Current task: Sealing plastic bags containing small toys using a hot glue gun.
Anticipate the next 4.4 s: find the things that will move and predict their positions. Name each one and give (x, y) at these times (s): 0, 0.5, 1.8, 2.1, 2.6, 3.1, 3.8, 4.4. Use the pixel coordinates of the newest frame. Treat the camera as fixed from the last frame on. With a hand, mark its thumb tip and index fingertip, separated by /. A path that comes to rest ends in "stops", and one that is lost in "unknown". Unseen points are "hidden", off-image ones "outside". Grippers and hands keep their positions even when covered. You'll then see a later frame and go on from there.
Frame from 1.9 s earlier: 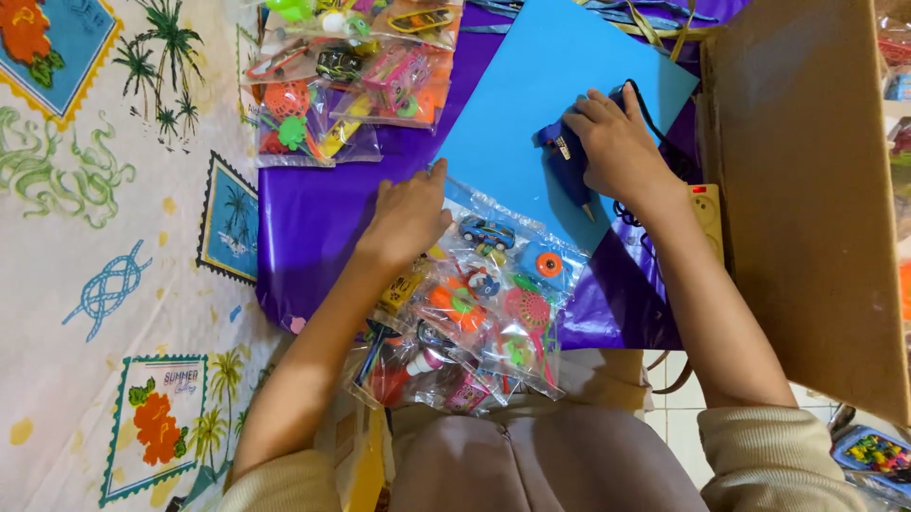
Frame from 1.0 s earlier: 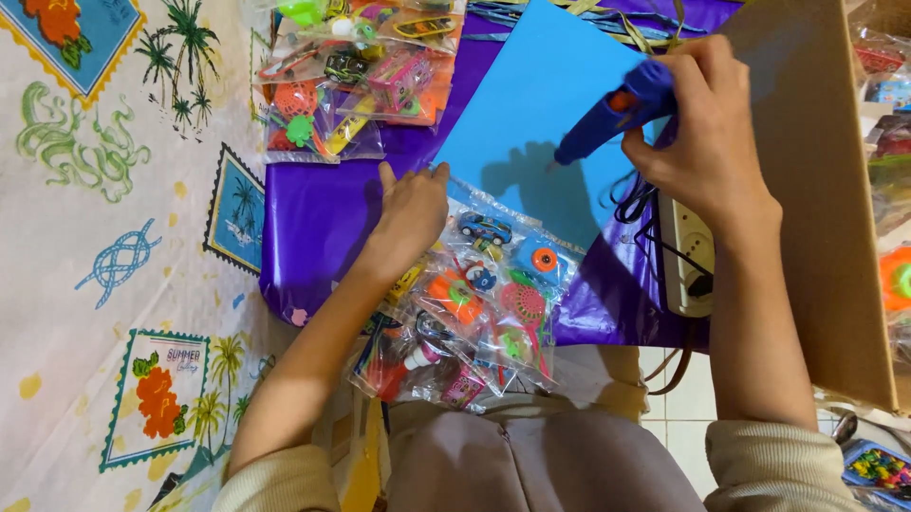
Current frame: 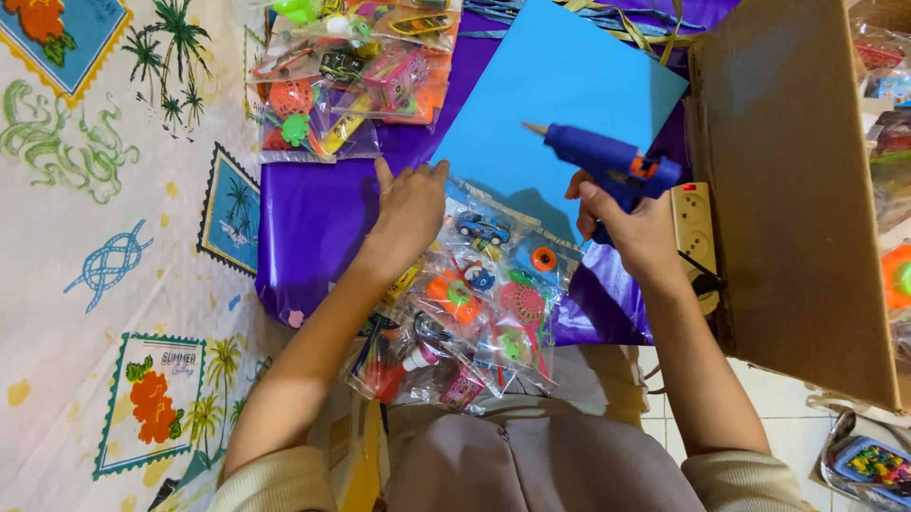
blue hot glue gun: (612, 164) (547, 152) (543, 157) (544, 154) (554, 152) (548, 157) (499, 144) (483, 140)
right hand: (583, 183)/(582, 175) (530, 172)/(529, 182) (517, 176)/(526, 198) (517, 173)/(512, 182) (582, 151)/(546, 152) (573, 154)/(567, 148) (520, 128)/(510, 124) (503, 126)/(492, 121)

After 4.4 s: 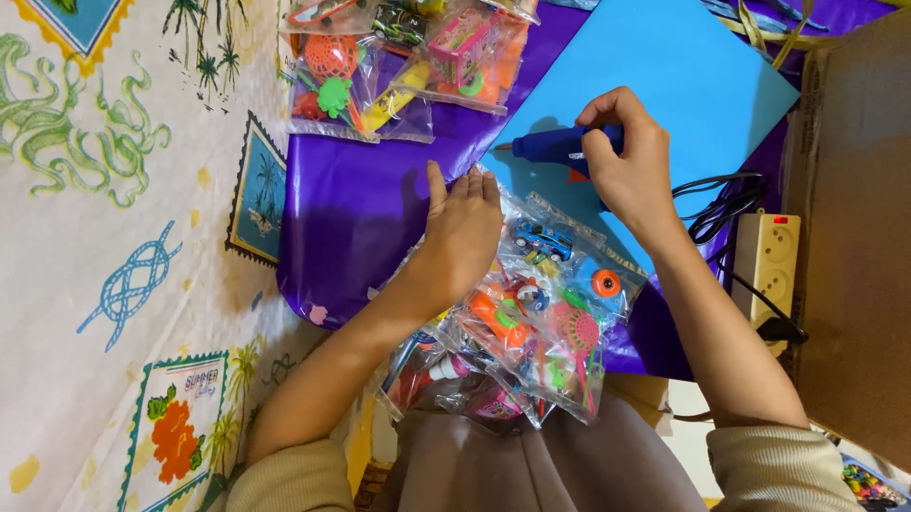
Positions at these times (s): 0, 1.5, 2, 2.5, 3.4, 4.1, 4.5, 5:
blue hot glue gun: (567, 146) (553, 152) stops
right hand: (595, 134)/(583, 126) (577, 137)/(569, 132) stops

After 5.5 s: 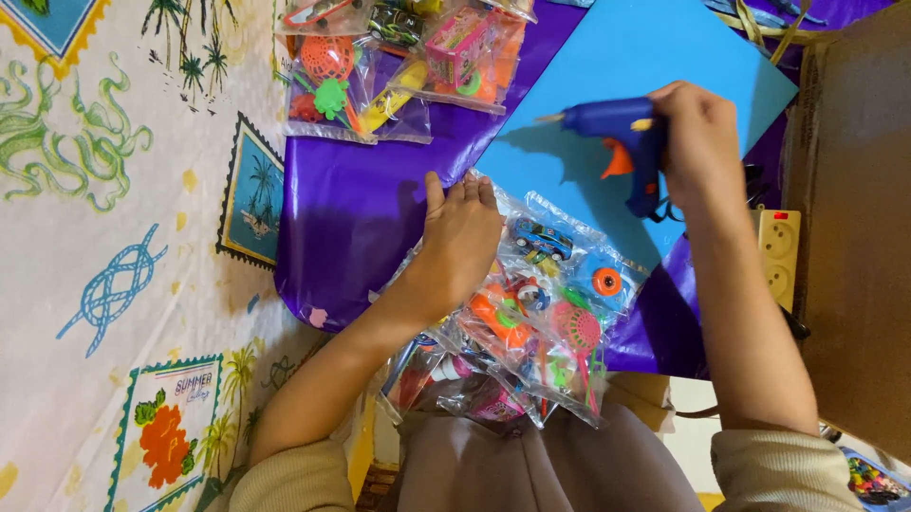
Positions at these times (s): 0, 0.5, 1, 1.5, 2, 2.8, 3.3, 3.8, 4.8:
blue hot glue gun: (631, 131) (656, 130) (637, 131) (628, 141) (582, 155) (560, 165) (557, 164) stops
left hand: (472, 226)/(481, 181) (471, 226)/(481, 180) (469, 224)/(480, 182) (468, 230)/(482, 182) (497, 216)/(485, 186) stops
right hand: (660, 97)/(650, 103) (690, 96)/(712, 84) (621, 143)/(676, 124) (614, 164)/(661, 137) (573, 171)/(604, 151) (557, 180)/(579, 159) (556, 178)/(574, 156) (553, 178)/(571, 154) (550, 176)/(565, 154)

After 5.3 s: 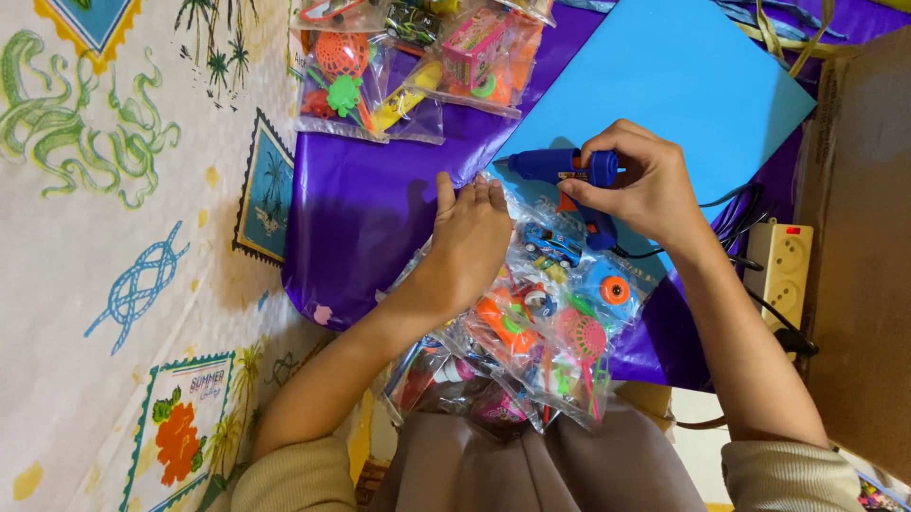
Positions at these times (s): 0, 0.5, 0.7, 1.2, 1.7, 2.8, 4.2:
blue hot glue gun: (567, 169) (563, 167) (560, 168) (743, 133) (724, 159) (699, 186) (610, 159)
left hand: (508, 221)/(495, 189) (508, 220)/(495, 187) (503, 215)/(496, 185) (477, 221)/(488, 183) (503, 212)/(484, 181) (498, 210)/(484, 183) (500, 217)/(497, 167)
right hand: (564, 182)/(582, 163) (556, 177)/(569, 155) (557, 182)/(565, 156) (771, 142)/(783, 127) (749, 177)/(743, 101) (659, 266)/(695, 152) (654, 198)/(603, 147)

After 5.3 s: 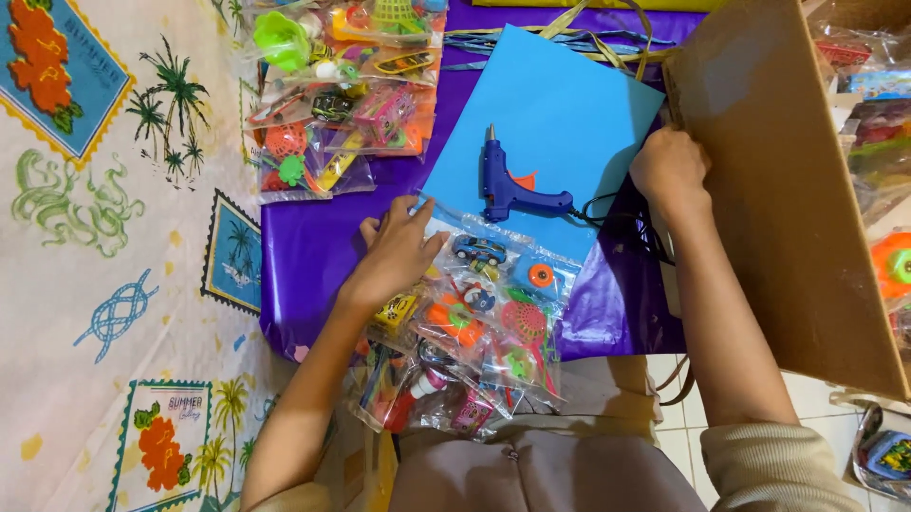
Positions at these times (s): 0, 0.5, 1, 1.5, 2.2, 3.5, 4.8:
blue hot glue gun: (508, 188) (508, 188) (508, 188) (500, 192) (510, 175) (539, 174) (540, 181)
long translucent glue stick: hidden hidden hidden hidden (779, 141) (759, 303) (638, 330)
left hand: (444, 237)/(430, 203) (448, 240)/(433, 206) (474, 201)/(457, 184) (496, 171)/(464, 164) (515, 146)/(487, 164) (528, 135)/(508, 168) (538, 159)/(524, 182)
right hand: (658, 154)/(668, 146) (667, 143)/(669, 146) (671, 143)/(668, 141) (659, 115)/(658, 116) (841, 189)/(753, 114) (596, 242)/(587, 233) (569, 232)/(570, 235)

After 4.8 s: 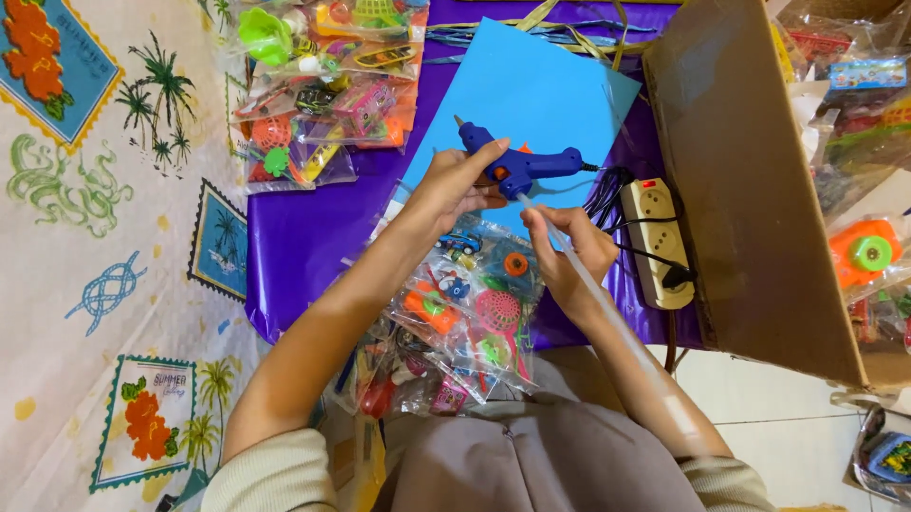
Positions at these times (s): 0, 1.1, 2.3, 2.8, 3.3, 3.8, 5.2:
long translucent glue stick: (601, 306) (610, 309) (602, 317) (587, 318) (595, 332) (587, 296) (649, 134)
left hand: (509, 142)/(500, 167) (516, 151)/(508, 175) (516, 161)/(487, 174) (517, 163)/(487, 179) (522, 165)/(490, 176) (510, 160)/(481, 178) unknown
right hand: (536, 212)/(538, 215) (544, 202)/(539, 225) (545, 202)/(535, 238) (537, 209)/(525, 242) (546, 205)/(521, 245) (524, 230)/(551, 199) (524, 206)/(513, 197)

